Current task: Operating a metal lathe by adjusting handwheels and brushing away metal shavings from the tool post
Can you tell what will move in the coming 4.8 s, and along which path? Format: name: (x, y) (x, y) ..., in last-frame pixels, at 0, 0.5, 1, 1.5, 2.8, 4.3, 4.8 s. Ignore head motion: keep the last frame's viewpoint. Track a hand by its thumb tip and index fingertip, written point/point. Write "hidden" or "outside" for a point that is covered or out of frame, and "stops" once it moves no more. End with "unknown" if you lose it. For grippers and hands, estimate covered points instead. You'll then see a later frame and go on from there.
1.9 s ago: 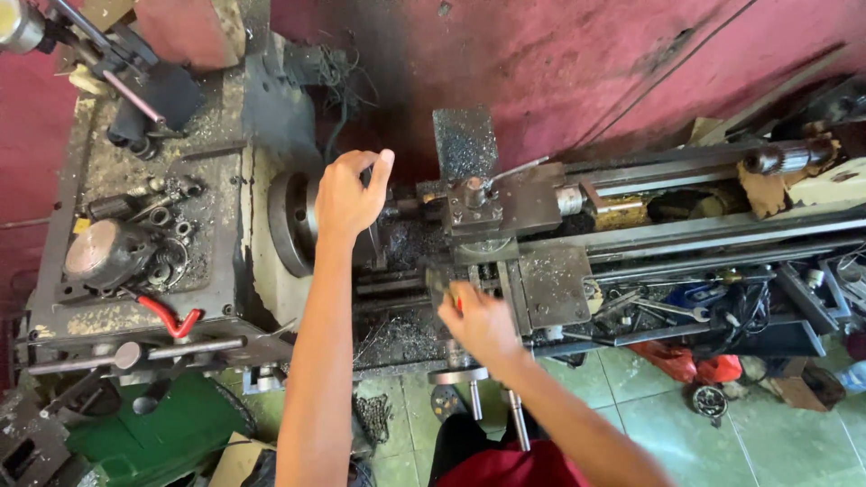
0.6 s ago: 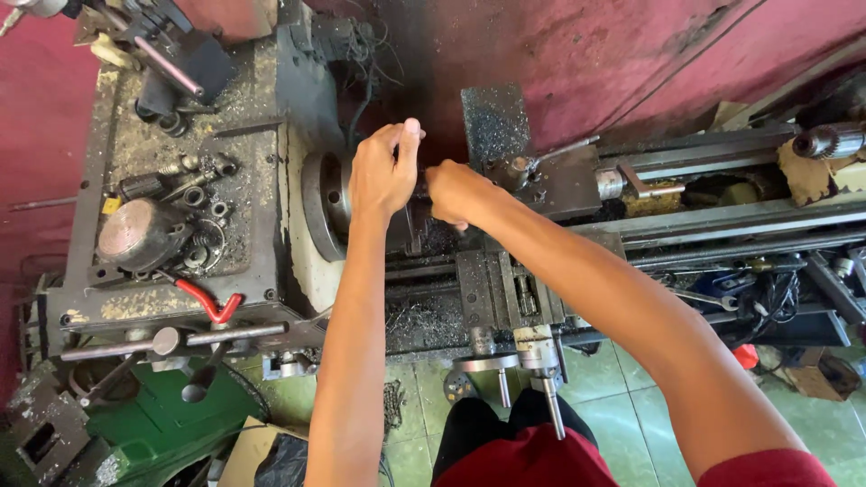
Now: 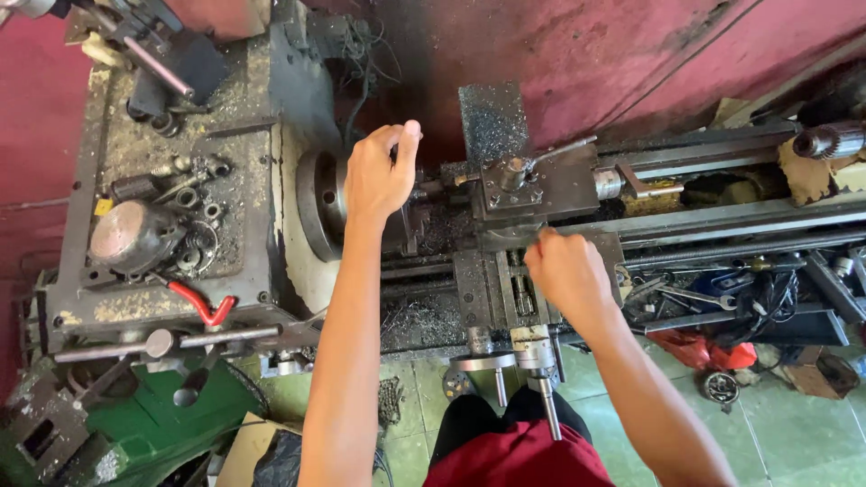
small brush with red handle: hidden (498, 236) (511, 245) (528, 275) (524, 319) (491, 290) (482, 291)
left hand: (413, 124)/(420, 140) (420, 125)/(423, 142) (421, 129)/(417, 144) stops
right hand: (536, 249)/(547, 252) (500, 235)/(496, 238) (517, 254)/(514, 245) (527, 283)/(517, 270) (529, 322)/(520, 325) (487, 304)/(502, 311) (480, 305)/(496, 314)

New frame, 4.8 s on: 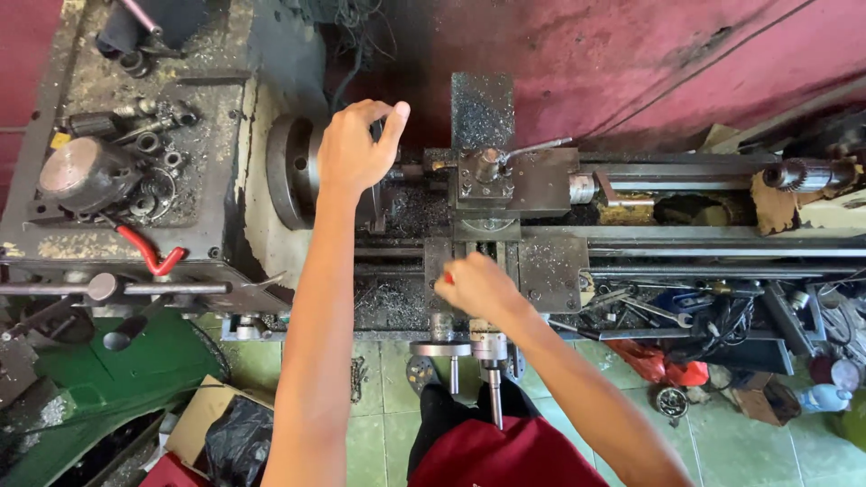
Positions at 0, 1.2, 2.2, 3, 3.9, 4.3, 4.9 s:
small brush with red handle: (447, 279) (441, 254) (442, 271) (445, 261) (449, 262) (443, 247) hidden
right hand: (443, 293)/(458, 303) (431, 265)/(435, 273) (441, 268)/(451, 283) (440, 264)/(445, 276) (436, 265)/(454, 278) (434, 260)/(453, 268) (436, 244)/(449, 250)

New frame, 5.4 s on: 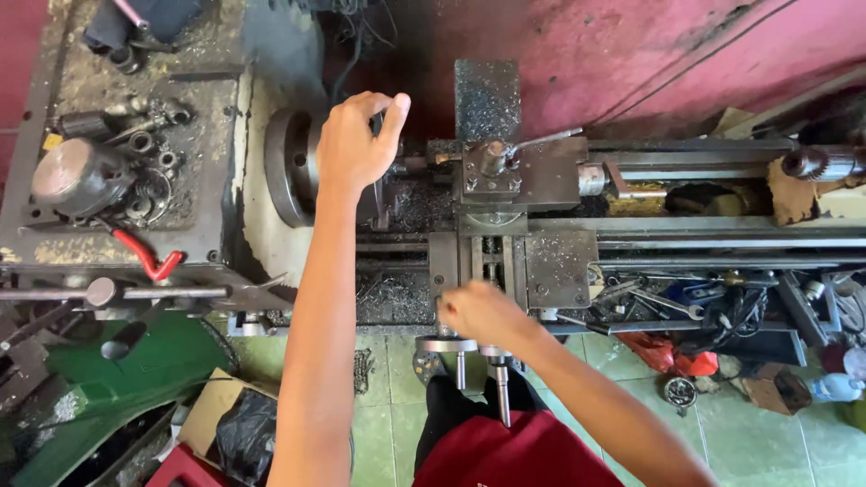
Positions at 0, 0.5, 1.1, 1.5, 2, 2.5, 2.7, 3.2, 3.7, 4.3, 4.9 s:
small brush with red handle: hidden (473, 314) (547, 253) (573, 268) (566, 257) (598, 228) (567, 264) (598, 217) (606, 230) (623, 241) (591, 280)
right hand: (445, 310)/(453, 321) (470, 327)/(467, 322) (555, 251)/(550, 254) (570, 269)/(567, 269) (571, 258)/(565, 254) (597, 238)/(590, 231) (569, 262)/(564, 261) (592, 215)/(588, 213) (606, 234)/(604, 229) (622, 248)/(615, 240) (589, 296)/(582, 279)

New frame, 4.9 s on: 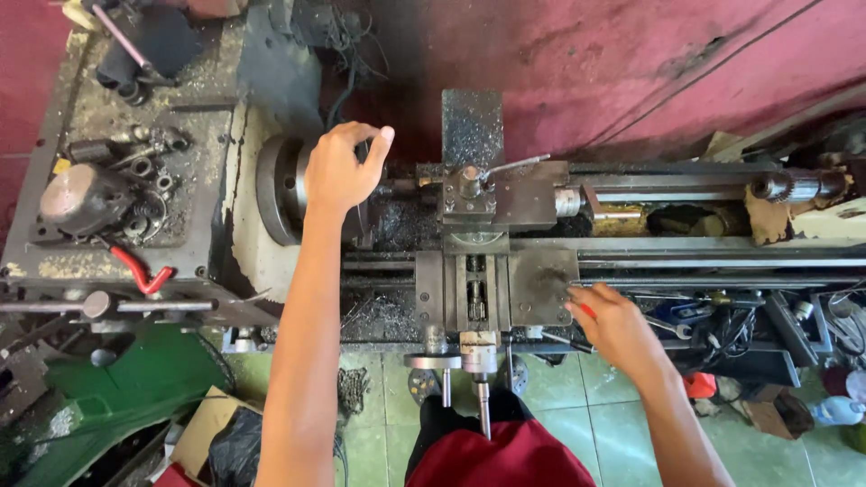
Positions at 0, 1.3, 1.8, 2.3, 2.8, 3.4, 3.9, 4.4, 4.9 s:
small brush with red handle: (571, 296) (553, 267) (556, 256) (567, 254) (570, 253) (513, 272) (576, 266) (590, 259) (597, 252)
left hand: (390, 135)/(384, 141) (392, 134)/(386, 142) (393, 135)/(387, 141) (391, 137)/(384, 143) (394, 139)/(384, 143) (390, 142)/(386, 139) (499, 420)/(478, 393) (506, 378)/(510, 395) (511, 399)/(514, 416)
right hand: (569, 312)/(563, 296) (561, 264)/(552, 267) (565, 258)/(557, 253) (580, 257)/(574, 258) (584, 257)/(577, 255) (522, 272)/(519, 269) (587, 267)/(581, 263) (603, 260)/(598, 257) (611, 251)/(605, 249)

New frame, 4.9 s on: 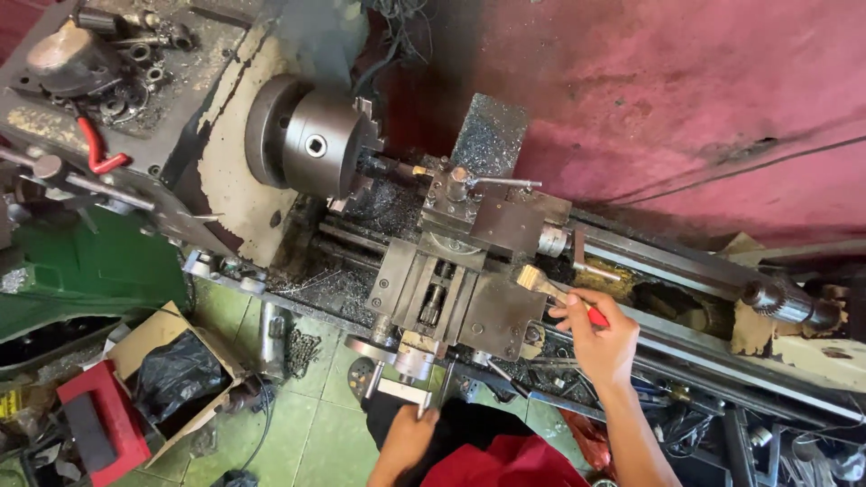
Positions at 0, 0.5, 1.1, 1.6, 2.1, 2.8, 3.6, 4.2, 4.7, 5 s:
small brush with red handle: (559, 295) (497, 293) (491, 285) (486, 278) (472, 269) (469, 268) (521, 280) (528, 179) (546, 159) (543, 170)
left hand: (432, 412)/(428, 430) (419, 415)/(417, 415) (391, 394)/(386, 400) (404, 395)/(394, 402) (409, 394)/(404, 403) (445, 412)/(425, 425) (402, 397)/(412, 392) (412, 415)/(405, 426) (407, 411)/(398, 415) (401, 413)/(392, 418)
right hand: (572, 298)/(568, 295) (499, 306)/(502, 283) (422, 266)/(430, 271) (491, 288)/(496, 282) (477, 280)/(479, 264) (472, 280)/(475, 264) (528, 281)/(526, 275) (522, 179)/(516, 181) (551, 150)/(545, 155) (550, 162)/(544, 164)

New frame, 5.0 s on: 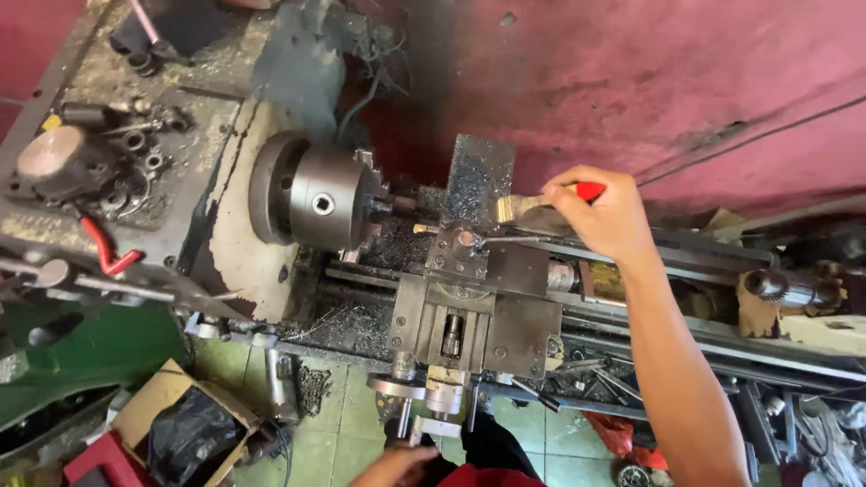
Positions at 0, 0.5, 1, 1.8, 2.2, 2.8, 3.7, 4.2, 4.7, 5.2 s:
small brush with red handle: (547, 199) (539, 198) (571, 211) (567, 210) (543, 216) (543, 328) (553, 352) (542, 344) (505, 350) (560, 358)
left hand: (439, 448)/(428, 452) (435, 444)/(409, 462) (436, 448)/(420, 464) (465, 431)/(456, 460) (422, 441)/(424, 458) (456, 439)/(451, 453) (429, 447)/(421, 459) (423, 444)/(427, 456) (425, 450)/(424, 458) (425, 456)/(421, 464)
right hand: (552, 191)/(547, 193) (542, 191)/(540, 195) (580, 202)/(575, 207) (572, 205)/(564, 208) (549, 212)/(541, 213) (552, 328)/(549, 327) (560, 359)/(558, 351) (551, 346)/(548, 345) (516, 352)/(507, 347) (569, 361)/(564, 354)

